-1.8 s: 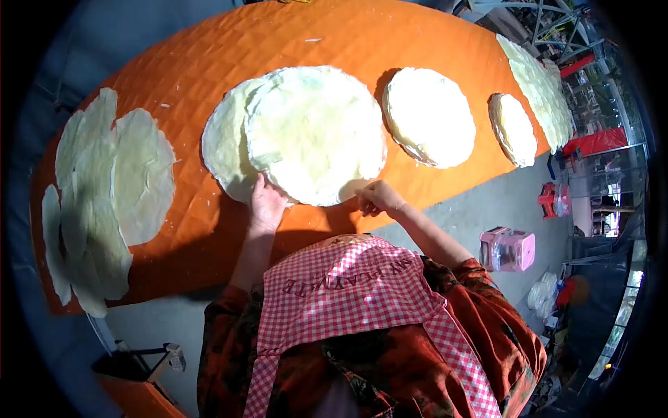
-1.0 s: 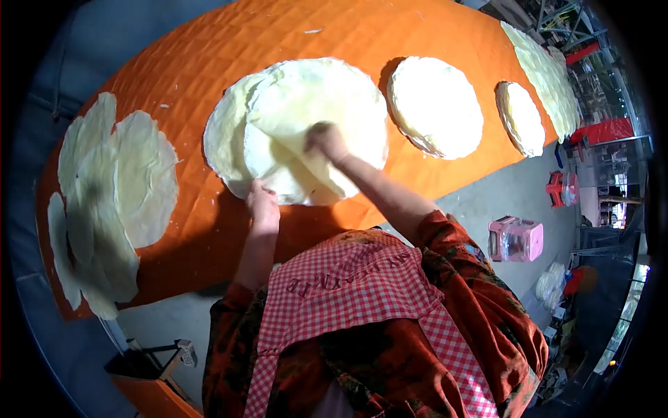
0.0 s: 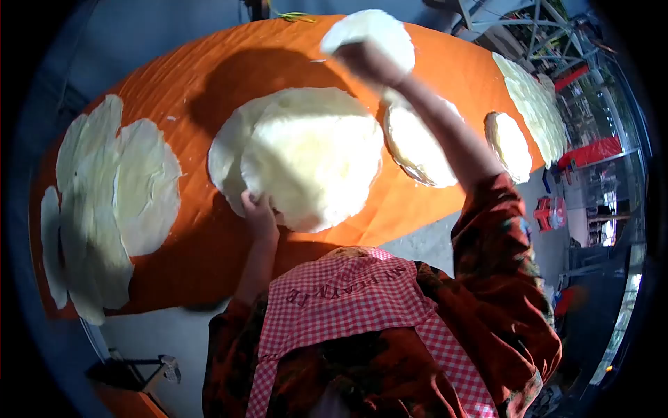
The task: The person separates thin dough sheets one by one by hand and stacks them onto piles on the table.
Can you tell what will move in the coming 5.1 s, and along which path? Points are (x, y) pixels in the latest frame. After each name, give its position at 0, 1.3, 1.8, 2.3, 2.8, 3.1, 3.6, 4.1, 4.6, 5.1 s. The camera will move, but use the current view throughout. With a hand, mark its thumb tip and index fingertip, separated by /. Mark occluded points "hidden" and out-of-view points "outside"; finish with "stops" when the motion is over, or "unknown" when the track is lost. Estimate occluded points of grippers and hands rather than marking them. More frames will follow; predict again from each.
bunch of thin round dough sheets: (312, 162) (277, 138) (300, 153) (354, 145) (456, 118) (426, 135) stops
bunch of thin round dough sheets: hidden hidden hidden (326, 135) (326, 135) (326, 135) (326, 135) (326, 135) (326, 135) (294, 158)
left hand: (266, 194)/(256, 188) (220, 186)/(238, 164) (260, 190)/(248, 192) (283, 127)/(281, 121) (434, 111)/(427, 97) (407, 147)/(400, 142) (405, 151)/(395, 143) (428, 166)/(427, 143) (287, 206)/(283, 206) (290, 200)/(302, 190)
right hand: (345, 48)/(337, 42) (330, 66)/(327, 63) (349, 151)/(351, 154) (420, 111)/(417, 112) (505, 125)/(502, 120) (461, 157)/(462, 156) (466, 139)/(472, 130) (398, 109)/(406, 93) (355, 194)/(346, 179) (321, 205)/(317, 200)

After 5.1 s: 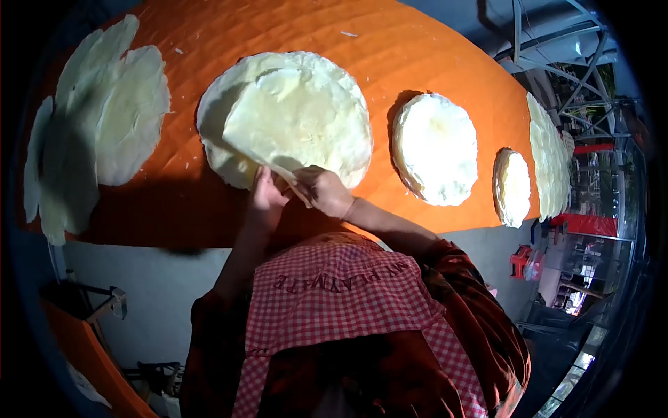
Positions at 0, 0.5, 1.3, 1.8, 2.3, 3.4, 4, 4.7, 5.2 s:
bunch of thin round dough sheets: (287, 125) (296, 133) (299, 118) (300, 120) (289, 132) (280, 119) (278, 115) (376, 54) (233, 100)
left hand: (266, 169)/(283, 161) (273, 181)/(262, 162) (266, 193)/(259, 184) (267, 194)/(262, 186) (272, 202)/(270, 188) (224, 169)/(213, 165) (218, 158)/(219, 160) (218, 109)/(215, 108) (175, 113)/(185, 109)
right hand: (297, 184)/(295, 177) (311, 207)/(301, 178) (365, 44)/(364, 43) (308, 143)/(298, 139) (280, 191)/(281, 183) (285, 156)/(276, 151) (280, 166)/(268, 156) (441, 40)/(438, 47) (484, 49)/(476, 47)

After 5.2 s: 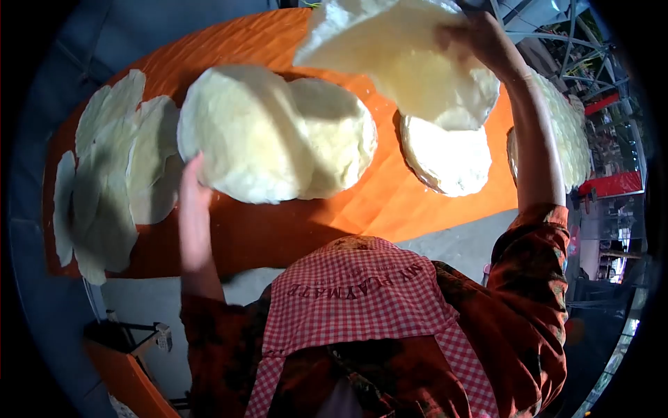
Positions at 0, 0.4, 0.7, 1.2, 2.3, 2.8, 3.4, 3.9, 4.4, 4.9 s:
bunch of thin round dough sheets: (248, 134) (251, 169) (233, 175) (247, 161) hidden (250, 160) (256, 158) (222, 105) (291, 150) (308, 144)
left hand: (200, 152)/(207, 148) (232, 217)/(229, 219) (235, 220)/(237, 222) (232, 219)/(233, 213) unknown
right hand: (444, 37)/(439, 37) (291, 134)/(288, 134) (257, 123)/(256, 122) (266, 212)/(260, 202) unknown

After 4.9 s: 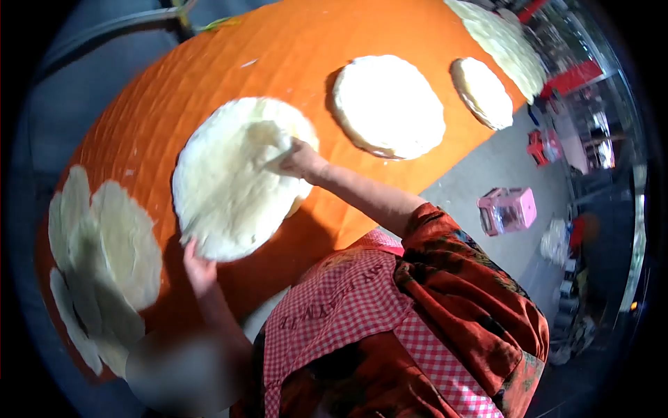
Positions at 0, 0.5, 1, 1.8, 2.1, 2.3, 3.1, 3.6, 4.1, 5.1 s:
bunch of thin round dough sheets: (238, 180) (420, 48) (380, 107) stops
bunch of thin round dough sheets: (228, 184) (228, 184) (228, 184) (228, 184) (228, 184) (228, 184) (217, 187) (226, 173) (204, 166) (208, 164)
left hand: (194, 241)/(197, 228) (381, 64)/(361, 57) (350, 133)/(344, 129) (395, 144)/(389, 122) (403, 167)/(397, 150) (312, 204)/(309, 209) (240, 226)/(242, 225) (251, 218)/(245, 214) (236, 225)/(243, 219) (232, 235)/(230, 236)
right hand: (279, 162)/(277, 143) (468, 47)/(465, 32) (421, 116)/(419, 110) (416, 88)/(421, 69) (377, 84)/(377, 70) (343, 142)/(338, 130) (260, 199)/(259, 199) (255, 184)/(248, 179) (196, 122)/(185, 123) (198, 117)/(196, 111)

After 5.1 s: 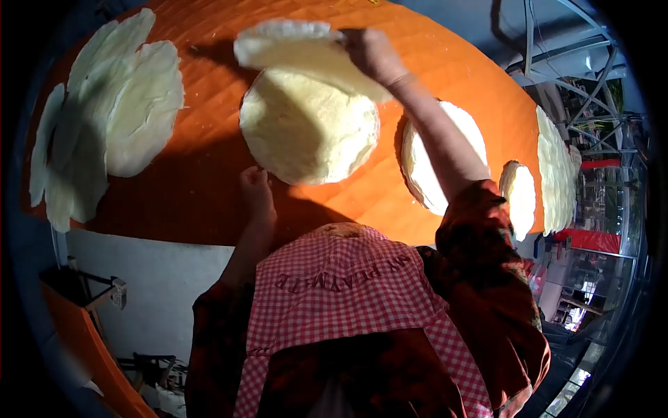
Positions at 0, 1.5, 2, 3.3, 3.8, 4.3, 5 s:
bunch of thin round dough sheets: (311, 94) (312, 117) (310, 115) (313, 112) (311, 115) (303, 64) (296, 122)
left hand: (266, 168)/(262, 167) (295, 168)/(293, 161) (297, 166)/(294, 161) (292, 167)/(293, 161) (296, 162)/(299, 158) (259, 148)/(279, 128) (259, 163)/(257, 149)
right hand: (336, 52)/(335, 46) (314, 171)/(311, 150) (311, 148)/(308, 141) (322, 140)/(318, 134) (315, 159)/(316, 149) outside (350, 136)/(355, 125)

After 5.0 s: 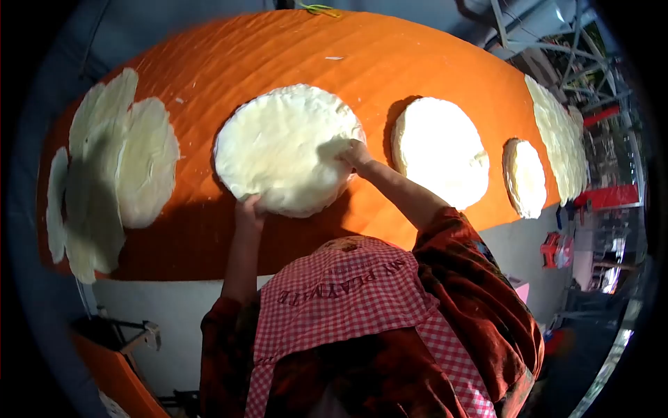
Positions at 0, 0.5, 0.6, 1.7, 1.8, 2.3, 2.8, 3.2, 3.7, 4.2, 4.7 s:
bunch of thin round dough sheets: (287, 150) (356, 112) (373, 94) (441, 154) stops
few thin translucent dough sheets: hidden (315, 154) (315, 154) (315, 154) (315, 154) (292, 139) (287, 149) (293, 124) (282, 152) (285, 156) (267, 129)
left hand: (255, 197)/(253, 184) (302, 93)/(307, 90) (349, 72)/(347, 67) (350, 203)/(345, 202) (304, 209)/(298, 208) (271, 201)/(279, 198) (278, 202)/(281, 195) (273, 211)/(273, 206) (270, 206)/(275, 200) (279, 209)/(286, 204) (242, 205)/(261, 196)
right hand: (336, 154)/(340, 142) (438, 91)/(436, 85) (474, 85)/(471, 79) (436, 176)/(442, 164) (383, 191)/(385, 177) (307, 186)/(299, 171) (291, 188)/(288, 179) outside (297, 181)/(290, 173) (288, 217)/(283, 200) (220, 70)/(218, 61)

